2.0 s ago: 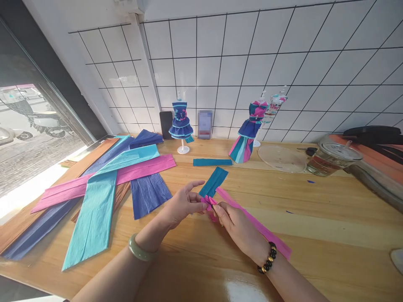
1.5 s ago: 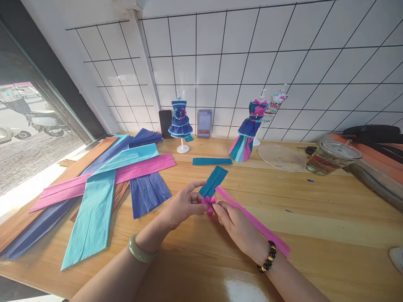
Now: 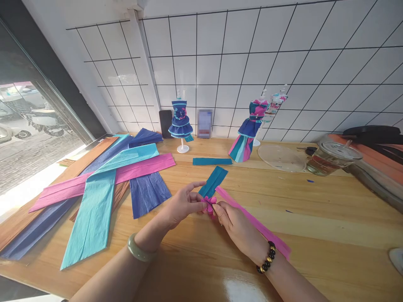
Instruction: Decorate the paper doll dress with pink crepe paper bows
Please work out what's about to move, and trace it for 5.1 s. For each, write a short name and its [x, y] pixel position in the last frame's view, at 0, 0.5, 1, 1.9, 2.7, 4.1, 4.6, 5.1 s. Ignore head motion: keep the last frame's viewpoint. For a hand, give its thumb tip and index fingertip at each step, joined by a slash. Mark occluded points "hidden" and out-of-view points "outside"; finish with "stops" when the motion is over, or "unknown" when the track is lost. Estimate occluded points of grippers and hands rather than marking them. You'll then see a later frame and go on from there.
left hand: [208, 205]/[206, 184] [211, 205]/[207, 184] [212, 203]/[207, 184] stops
right hand: [215, 205]/[215, 219] [217, 203]/[220, 220] [216, 203]/[219, 219] [217, 201]/[217, 218] stops

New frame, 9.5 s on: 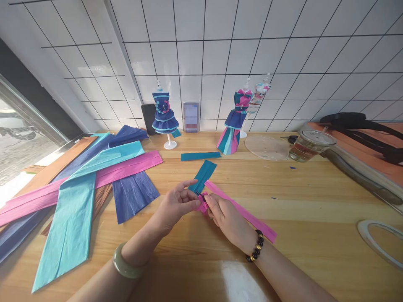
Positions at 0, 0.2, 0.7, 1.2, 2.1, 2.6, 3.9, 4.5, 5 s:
pink crepe paper bow: [203, 204] [202, 205] [201, 205] [198, 207] [193, 210] [192, 209] [189, 203] [191, 195] [200, 201]
pink crepe paper bow with tails: hidden hidden hidden hidden hidden hidden [204, 197] [245, 168] [218, 182]
black and yellow thread snips: [206, 202] [206, 204] [205, 204] [203, 205] [200, 207] [201, 208] [204, 201] [244, 194] [214, 197]
left hand: [201, 201]/[197, 183] [201, 203]/[198, 182] [200, 202]/[198, 182] [198, 205]/[199, 183] [195, 208]/[199, 185] [194, 208]/[198, 184] [190, 200]/[193, 178] [193, 192]/[188, 177] [203, 200]/[197, 183]
right hand: [207, 195]/[208, 213] [207, 196]/[209, 214] [207, 196]/[210, 215] [205, 198]/[206, 216] [202, 203]/[204, 218] [202, 203]/[205, 219] [208, 197]/[206, 212] [238, 174]/[238, 181] [202, 202]/[203, 189]

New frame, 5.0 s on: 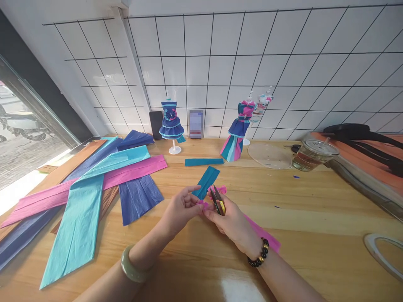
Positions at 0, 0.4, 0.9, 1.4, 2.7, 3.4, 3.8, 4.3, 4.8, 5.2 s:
pink crepe paper bow: [203, 206] [203, 207] [203, 206] [204, 208] [204, 208] [201, 208] [197, 201] [194, 198] [195, 202] [195, 202]
black and yellow thread snips: [218, 202] [217, 202] [218, 201] [220, 199] [218, 202] [218, 201] [215, 199] [206, 210] stops
left hand: [207, 205]/[201, 188] [204, 202]/[201, 188] [204, 202]/[200, 188] [206, 205]/[202, 189] [206, 205]/[201, 189] [204, 204]/[199, 187] [199, 198]/[195, 182] [195, 194]/[191, 180] [199, 197]/[193, 182] [198, 197]/[193, 182]
right hand: [206, 206]/[207, 194] [207, 209]/[207, 195] [208, 209]/[208, 195] [210, 202]/[208, 195] [208, 208]/[207, 194] [209, 208]/[207, 195] [212, 199]/[204, 207] [208, 206]/[203, 221] stops

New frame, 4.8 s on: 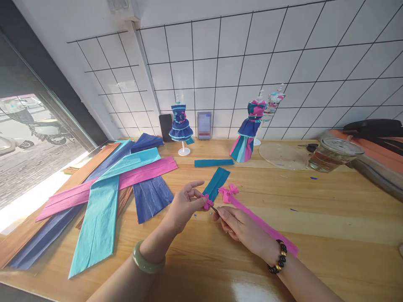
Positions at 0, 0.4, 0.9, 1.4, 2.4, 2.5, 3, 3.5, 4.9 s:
pink crepe paper bow: [207, 202] [207, 202] [208, 202] [207, 202] [210, 205] [211, 206] [214, 207] [224, 208] [218, 206]
black and yellow thread snips: [216, 211] [216, 211] [216, 211] [216, 211] [229, 206] [229, 207] [231, 209] [239, 214] [236, 202]
left hand: [211, 198]/[204, 183] [210, 198]/[204, 183] [210, 198]/[204, 183] [209, 198]/[205, 183] [211, 201]/[209, 186] [212, 202]/[211, 187] [215, 204]/[212, 186] [208, 220]/[226, 215] [221, 204]/[211, 184]
right hand: [219, 207]/[214, 223] [218, 207]/[215, 224] [218, 207]/[216, 223] [218, 207]/[217, 223] [218, 207]/[213, 206] [218, 208]/[213, 207] [218, 209]/[219, 215] [230, 194]/[224, 206] [225, 203]/[223, 197]

